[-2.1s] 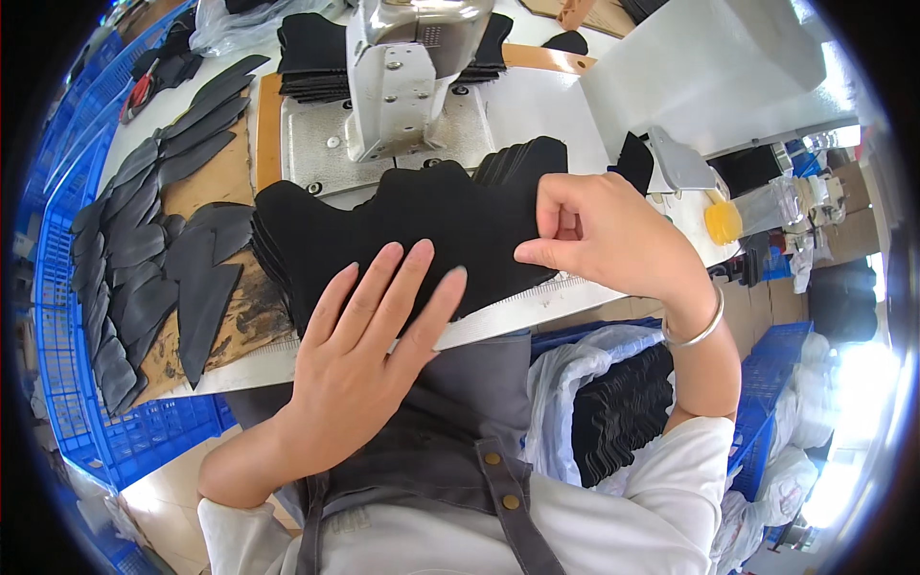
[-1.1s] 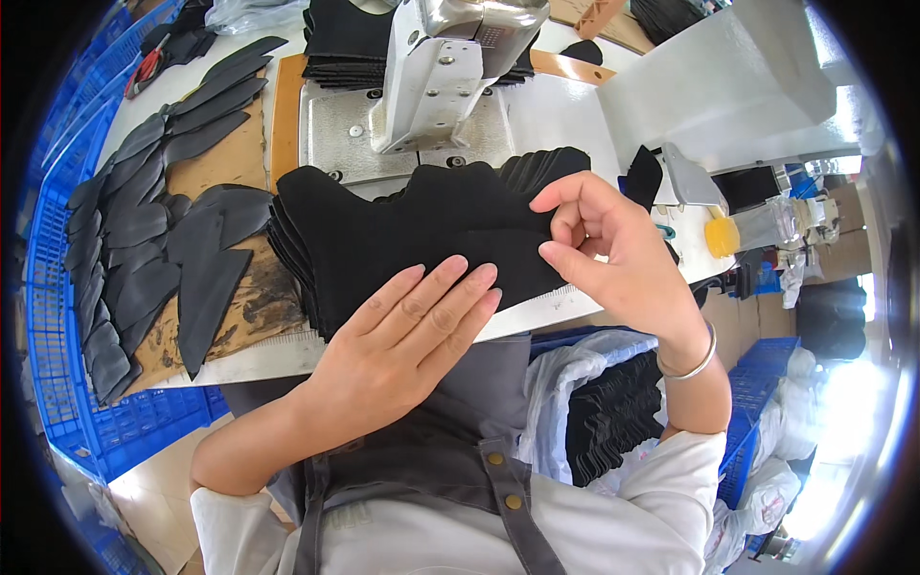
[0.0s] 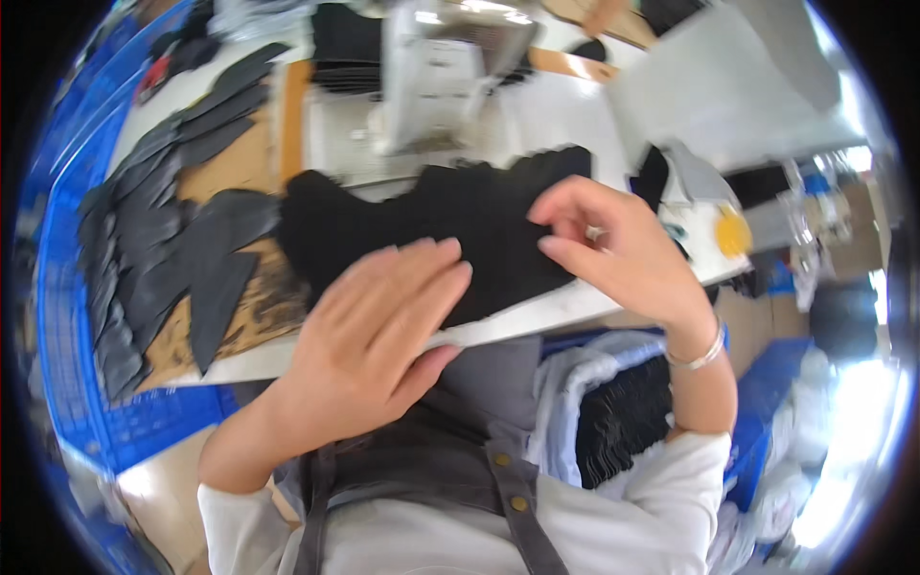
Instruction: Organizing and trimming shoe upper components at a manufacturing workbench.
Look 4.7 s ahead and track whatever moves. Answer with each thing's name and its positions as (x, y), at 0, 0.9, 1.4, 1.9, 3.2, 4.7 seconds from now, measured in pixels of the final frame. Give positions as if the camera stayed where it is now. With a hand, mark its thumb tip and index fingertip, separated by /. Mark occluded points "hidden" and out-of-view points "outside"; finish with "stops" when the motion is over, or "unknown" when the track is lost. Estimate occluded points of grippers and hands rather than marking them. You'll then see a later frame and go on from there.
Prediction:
black oval reinforcement piece: (492, 252) (544, 270) (529, 261) (513, 251) (525, 269) hidden
black scalloped shoe upper panel: (438, 233) (438, 233) (438, 233) (457, 238) (502, 274) hidden
left hand: (433, 325)/(453, 277) (419, 402)/(426, 383) (482, 360)/(473, 265) (441, 334)/(436, 213) (474, 272)/(459, 255) (337, 382)/(350, 370)
right hand: (552, 249)/(553, 226) (598, 255)/(616, 252) (603, 272)/(625, 265) (585, 222)/(564, 201) (734, 276)/(620, 241) (704, 266)/(734, 270)

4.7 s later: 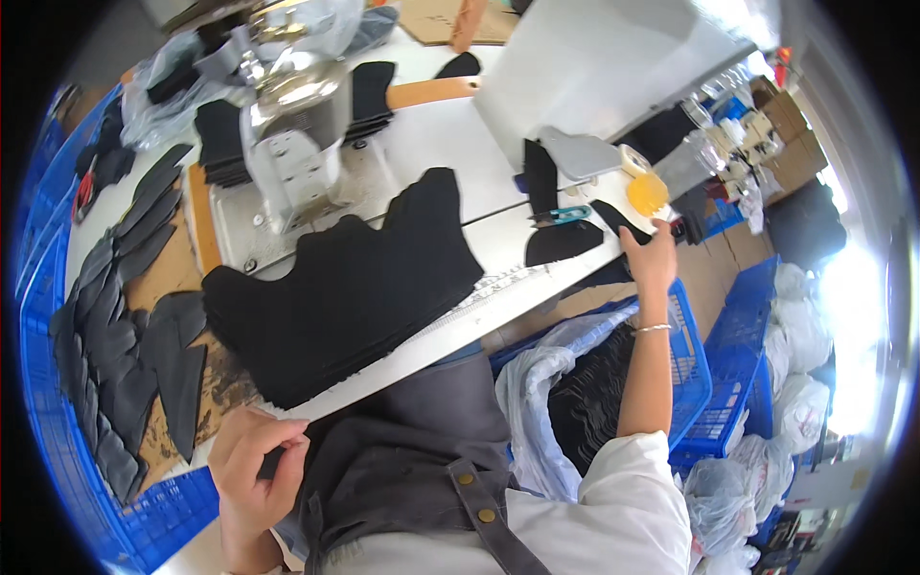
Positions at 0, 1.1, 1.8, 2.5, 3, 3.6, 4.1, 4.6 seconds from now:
black oval reinforcement piece: (180, 385) (188, 387) (195, 387) (140, 452) (115, 461) (98, 498) (101, 453) (225, 339)
black oval reinforcement piece: (161, 355) (161, 355) (160, 355) (160, 355) (163, 348) (190, 365) stops
left hand: (288, 443)/(292, 430) (209, 421)/(187, 402) (242, 363)/(217, 351) (135, 486)/(127, 491) (106, 473)/(98, 474) unknown
right hand: (621, 230)/(654, 222) (299, 449)/(255, 441) (218, 383)/(157, 360) (207, 331)/(179, 334) (188, 328)/(180, 315) (192, 359)/(165, 339) (159, 410)/(140, 387) (306, 326)/(327, 305)

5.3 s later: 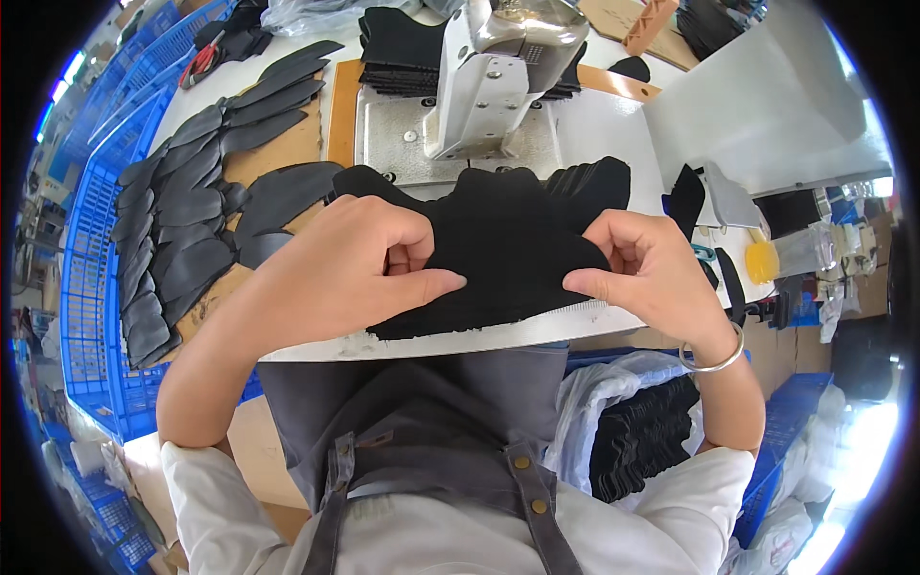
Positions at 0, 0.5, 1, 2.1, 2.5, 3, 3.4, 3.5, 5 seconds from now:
black oval reinforcement piece: (510, 266) (507, 267) (508, 268) (505, 266) (541, 265) (542, 267) (542, 264) (548, 268) hidden
black scalloped shoe upper panel: (489, 237) (489, 237) (489, 237) (489, 237) (489, 237) (489, 237) (489, 237) (489, 237) (298, 99)
left hand: (448, 285)/(386, 284) (446, 298)/(384, 295) (442, 298)/(387, 295) (436, 301)/(414, 278) (482, 369)/(534, 261) (480, 366)/(545, 289) (479, 359)/(550, 285) (482, 357)/(557, 278) (203, 205)/(218, 115)
right hand: (568, 283)/(599, 266) (563, 284)/(593, 272) (562, 287)/(595, 270) (538, 299)/(584, 238) (579, 264)/(604, 269) (589, 277)/(601, 277) (590, 279)/(601, 278) (589, 279)/(602, 279) (589, 341)/(633, 227)

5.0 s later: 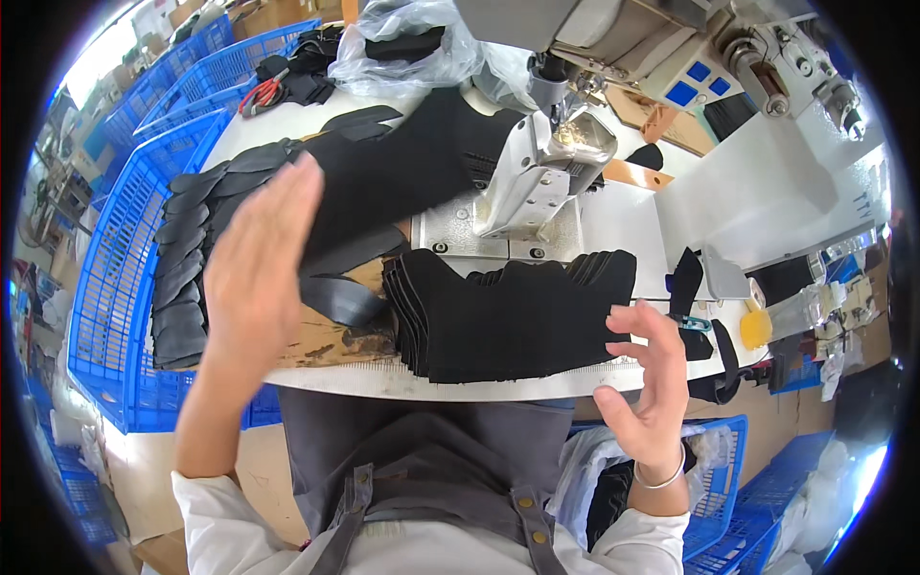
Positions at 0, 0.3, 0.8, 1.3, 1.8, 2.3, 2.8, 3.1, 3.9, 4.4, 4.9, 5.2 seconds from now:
black scalloped shoe upper panel: (388, 172) (451, 87) (468, 131) stops
black oval reinforcement piece: (342, 300) (342, 300) (342, 300) (264, 305) (508, 337) (545, 330) (546, 333) (545, 335) (539, 332) (533, 329) (556, 329) (552, 331)
left hand: (290, 242)/(322, 170) (469, 113)/(493, 85) (392, 223)/(394, 205) (241, 319)/(251, 305) (503, 356)/(495, 324) (525, 344)/(474, 325) (525, 350)/(476, 321) (522, 355)/(478, 327) (497, 350)/(461, 331) (485, 361)/(496, 319) (504, 413)/(553, 344) (498, 410)/(555, 350)
right hand: (598, 389)/(635, 300) (571, 384)/(588, 331) (556, 418)/(550, 397) (479, 425)/(467, 402) (538, 342)/(544, 339) (571, 345)/(581, 332) (571, 348)/(583, 331) (570, 349)/(584, 332) (553, 365)/(588, 320) (552, 363)/(579, 315) (593, 334)/(608, 337) (591, 342)/(604, 339)

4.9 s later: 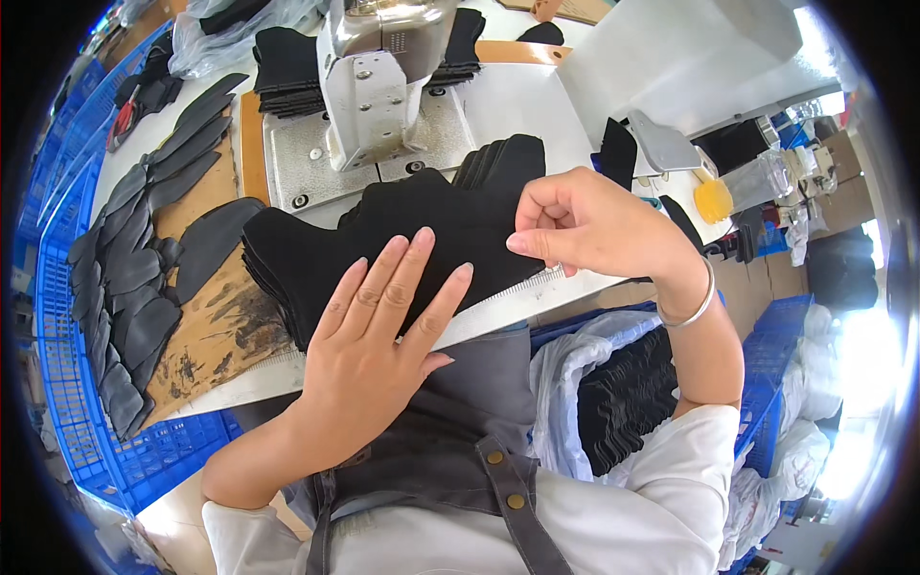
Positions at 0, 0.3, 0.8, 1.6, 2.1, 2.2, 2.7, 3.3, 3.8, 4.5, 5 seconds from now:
black oval reinforcement piece: (460, 252) (454, 255) (463, 252) (477, 242) hidden hidden hidden hidden hidden hidden hidden
black scalloped shoe upper panel: (410, 230) (410, 230) (410, 230) (397, 238) (279, 9) (291, 37) (294, 56) stops
black oval reinforcement piece: (213, 244) (213, 244) (213, 244) (213, 244) (213, 244) (217, 241) (238, 223) (233, 217) (225, 205) (187, 226) (166, 195)
left hand: (433, 363)/(459, 271) (426, 363)/(465, 278) (426, 349)/(457, 280) (431, 290)/(439, 204) (270, 47)/(299, 3) (338, 63)/(367, 29) (266, 235)/(249, 207) (248, 224)/(240, 217) (230, 206)/(228, 200) (181, 235)/(179, 226) (185, 256)/(169, 215)
right hand: (510, 245)/(532, 243) (511, 255)/(527, 248) (516, 268)/(522, 254) (529, 242)/(520, 207) (466, 302)/(434, 262) (463, 311)/(430, 274) (498, 319)/(474, 304) (365, 269)/(325, 252) (254, 183)/(236, 152) (237, 202)/(230, 170) (209, 185)/(206, 171)

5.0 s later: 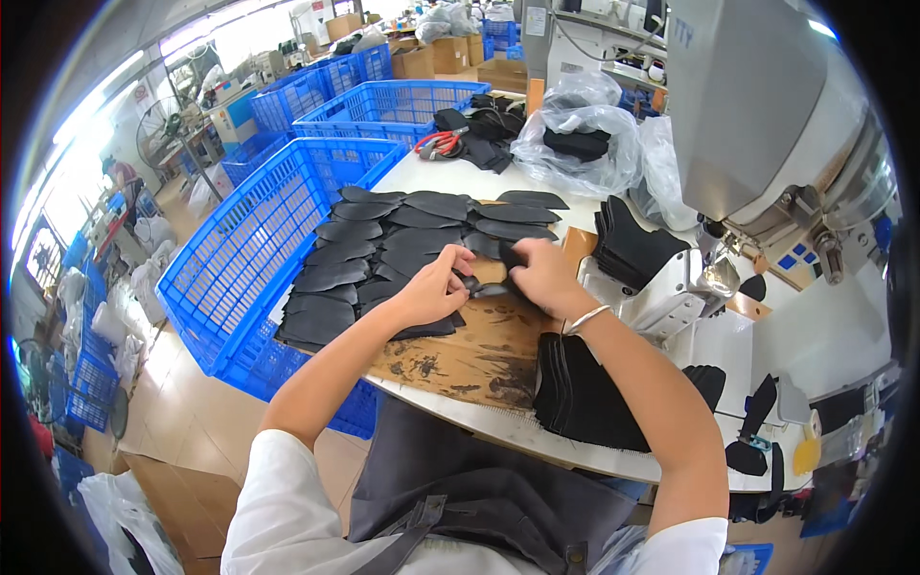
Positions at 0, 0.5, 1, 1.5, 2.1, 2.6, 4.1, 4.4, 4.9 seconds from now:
black oval reinforcement piece: (496, 250) (586, 239) (636, 371) (675, 410) (667, 415) (664, 415) (682, 411) stops
black oval reinforcement piece: (492, 289) (518, 306) stops
left hand: (462, 294)/(471, 257) (471, 298)/(482, 283) (572, 381)/(548, 380) (630, 423)/(597, 399) (624, 435)/(593, 406) (622, 437)/(595, 410) (608, 460)/(668, 401) (623, 479)/(682, 419) (619, 480)/(681, 423)
right hand: (517, 267)/(517, 254) (599, 242)/(609, 221) (662, 365)/(653, 354) (681, 436)/(691, 432) (677, 444)/(692, 440) (673, 448)/(691, 438) (688, 423)/(695, 430) (687, 426)/(693, 432) (683, 432)/(691, 437)

